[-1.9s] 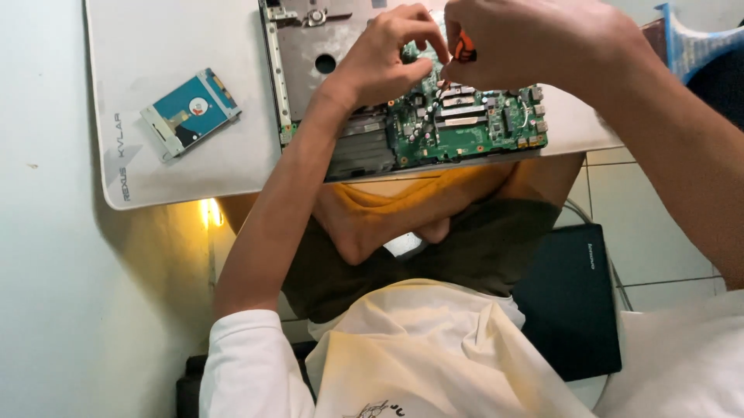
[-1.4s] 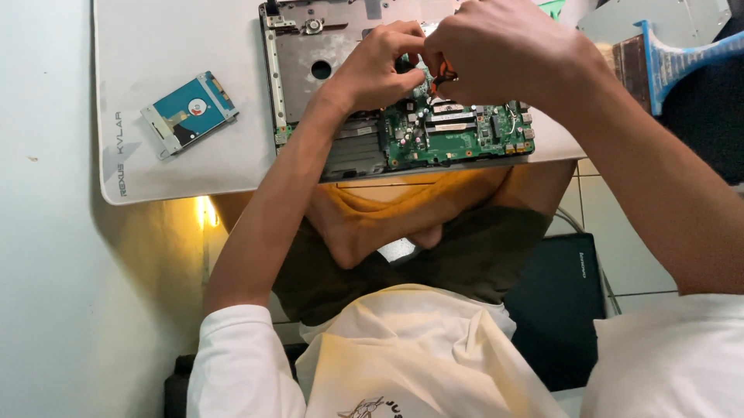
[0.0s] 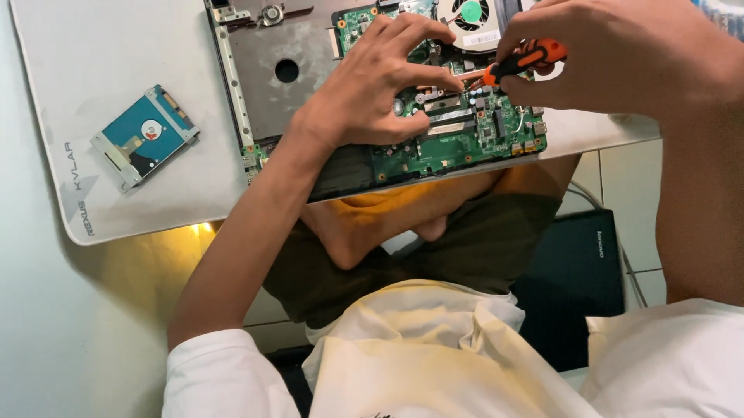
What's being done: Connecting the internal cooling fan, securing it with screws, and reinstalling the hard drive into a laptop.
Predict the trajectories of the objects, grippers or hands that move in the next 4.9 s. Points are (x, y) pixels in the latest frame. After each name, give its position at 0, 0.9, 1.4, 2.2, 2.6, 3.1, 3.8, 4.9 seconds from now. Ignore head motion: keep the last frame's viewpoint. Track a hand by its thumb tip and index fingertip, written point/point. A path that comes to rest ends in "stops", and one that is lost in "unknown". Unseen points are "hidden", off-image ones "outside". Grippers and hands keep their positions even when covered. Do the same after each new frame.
orange and black screwdriver: (511, 65) (502, 66) (471, 62) (482, 70) (488, 74) (489, 30) (491, 32) (483, 79)
left hand: (422, 114)/(456, 94) (424, 113)/(456, 91) (434, 85)/(453, 54) (450, 88)/(466, 49) (490, 78)/(497, 78) (486, 68)/(501, 59) (484, 61)/(501, 51) (442, 40)/(477, 6)
right hand: (512, 85)/(515, 52) (503, 80)/(513, 62) (480, 52)/(490, 24) (459, 76)/(473, 33) (480, 46)/(496, 19) (465, 52)/outside (482, 56)/(493, 11) (488, 82)/(475, 53)

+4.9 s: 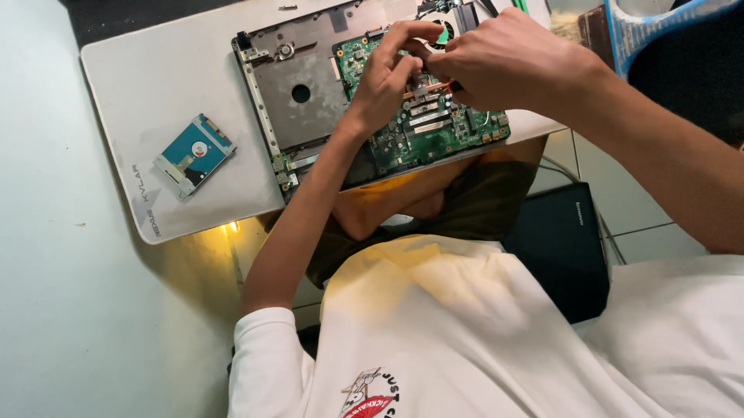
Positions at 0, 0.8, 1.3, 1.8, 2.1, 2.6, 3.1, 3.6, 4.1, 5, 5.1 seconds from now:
orange and black screwdriver: (453, 85) (465, 54) (474, 32) (480, 26) (474, 41) (485, 35) (484, 37) (486, 38) (486, 40) (444, 90) (444, 90)
left hand: (418, 60)/(441, 34) (398, 36)/(413, 18) (346, 39)/(357, 32) (377, 89)/(390, 49) (382, 96)/(403, 49) (392, 100)/(409, 55) (396, 101)/(412, 57) (401, 79)/(409, 52) (389, 96)/(407, 55) (402, 79)/(408, 58) (404, 77)/(407, 55)
right hand: (457, 87)/(445, 66) (454, 83)/(458, 76) (459, 47)/(471, 39) (451, 53)/(446, 2) (451, 70)/(440, 12) (451, 68)/(446, 13) (450, 68)/(445, 14) (450, 67)/(447, 15) (449, 67)/(448, 16) (425, 91)/(417, 66) (430, 89)/(418, 65)

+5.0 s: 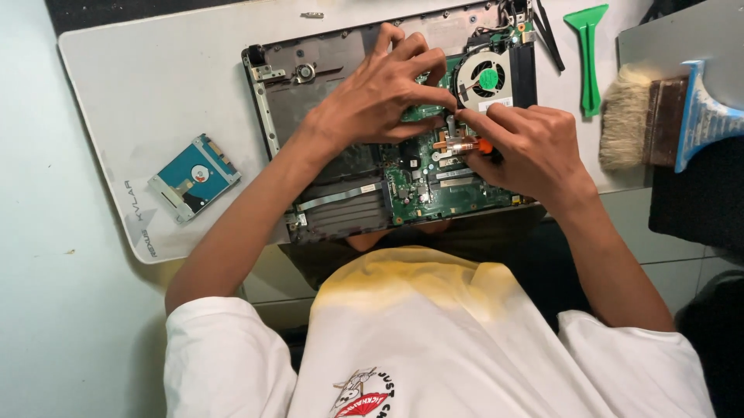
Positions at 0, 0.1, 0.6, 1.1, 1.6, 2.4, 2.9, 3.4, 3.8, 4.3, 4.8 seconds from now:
orange and black screwdriver: (484, 146) (484, 146) (482, 148) (557, 110) (586, 7) outside (580, 26) (562, 33) (564, 36) (556, 7) (558, 5)
blue hard drive in metal caddy: (194, 178) (194, 178) (194, 178) (194, 178) (194, 178) (194, 178) (194, 178) (194, 178) (194, 178) (206, 179) (280, 208)
left hand: (439, 125)/(450, 104) (441, 123)/(450, 103) (443, 126)/(449, 105) (445, 110)/(445, 107) (463, 69)/(474, 26) (375, 125)/(345, 132) (361, 177)/(366, 146) (318, 169)/(336, 150) (315, 174)/(334, 160) (241, 198)/(191, 158) (300, 246)/(259, 196)
right hand: (462, 142)/(459, 114) (468, 140)/(459, 113) (464, 140)/(460, 108) (527, 104)/(534, 68) outside (581, 24)/outside (570, 11)/(562, 10) (549, 5)/(550, 30) (551, 13)/(556, 11) (554, 20)/outside (555, 14)/(553, 1)

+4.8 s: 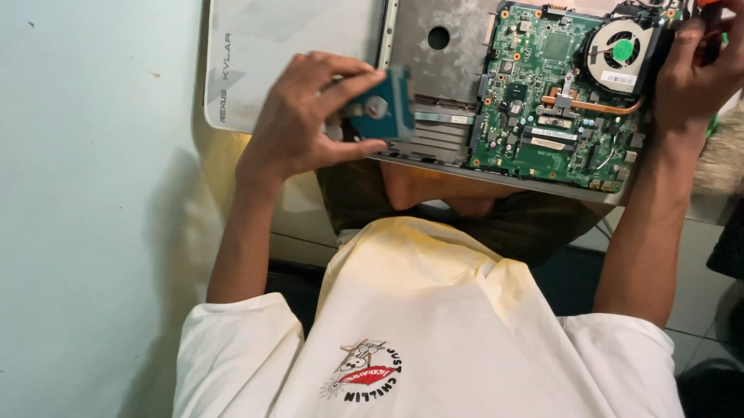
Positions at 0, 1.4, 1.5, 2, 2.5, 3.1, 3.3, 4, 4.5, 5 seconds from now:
orange and black screwdriver: (709, 9) (559, 91) (553, 102) (571, 106) (578, 106) (476, 129) (476, 132) (481, 128) (493, 125) (522, 91)
blue hard drive in metal caddy: (374, 107) (510, 87) (506, 96) (523, 92) (530, 94) (436, 130) (437, 131) (434, 130) (444, 126) (456, 127)
flat white ribbon cable: (439, 117) (439, 117) (439, 117) (437, 113) (424, 115) (443, 112) (446, 113) (445, 110) (439, 100) (468, 86)
left hand: (385, 146)/(379, 71) (436, 122)/(432, 96) (434, 121)/(427, 94) (433, 121)/(428, 109) (387, 114)/(391, 113) (424, 154)/(432, 103) (422, 151)/(436, 101) (413, 147)/(425, 108) (428, 131)/(436, 94) (420, 98)/(434, 68)
right hand: (701, 18)/(706, 3) (502, 126)/(522, 67) (499, 133)/(517, 70) (511, 131)/(541, 67) (518, 132)/(546, 71) (447, 156)/(446, 97) (442, 155)/(444, 101) (448, 157)/(454, 93) (474, 138)/(467, 111) (489, 98)/(492, 109)

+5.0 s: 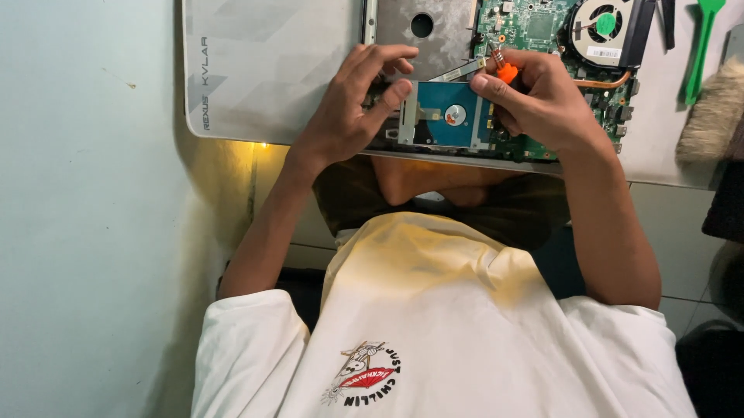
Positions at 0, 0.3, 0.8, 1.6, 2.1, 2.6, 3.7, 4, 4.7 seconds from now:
orange and black screwdriver: (507, 73) (510, 76) (481, 76) (483, 111) (485, 106) (487, 110) (666, 60) (669, 60) (677, 60)
blue hard drive in metal caddy: (444, 115) (455, 124) (428, 118) (422, 119) (422, 118) (423, 119) (422, 120) (425, 118) (417, 125)
flat white ribbon cable: (451, 74) (431, 90) (433, 97) (436, 108) stops
left hand: (406, 88)/(417, 56) (395, 112)/(395, 90) (389, 130)/(384, 111) (406, 141)/(418, 97) (408, 145)/(420, 104) (412, 141)/(424, 100) (431, 148)/(444, 114) (443, 150)/(463, 100) (473, 170)/(485, 98)
right hand: (475, 83)/(479, 94) (479, 89)/(479, 103) (451, 91)/(453, 97) (450, 157)/(456, 83) (453, 154)/(461, 82) (459, 155)/(459, 86) (631, 49)/(649, 42) (631, 50)/(650, 45) (644, 50)/(663, 49)

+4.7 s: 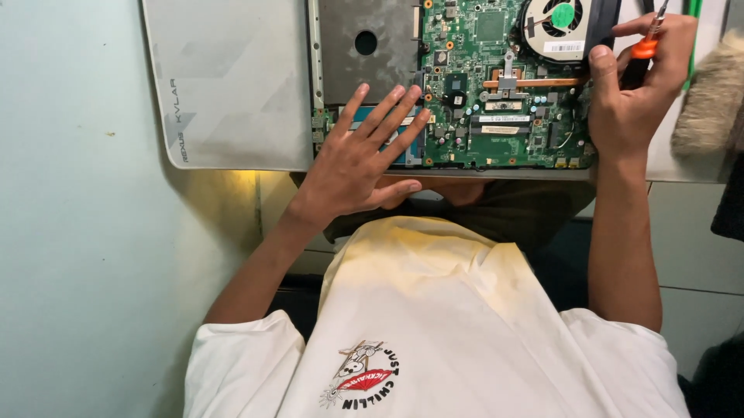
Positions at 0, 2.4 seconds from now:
orange and black screwdriver: (644, 50) outside
right hand: (605, 43)/(628, 39) outside

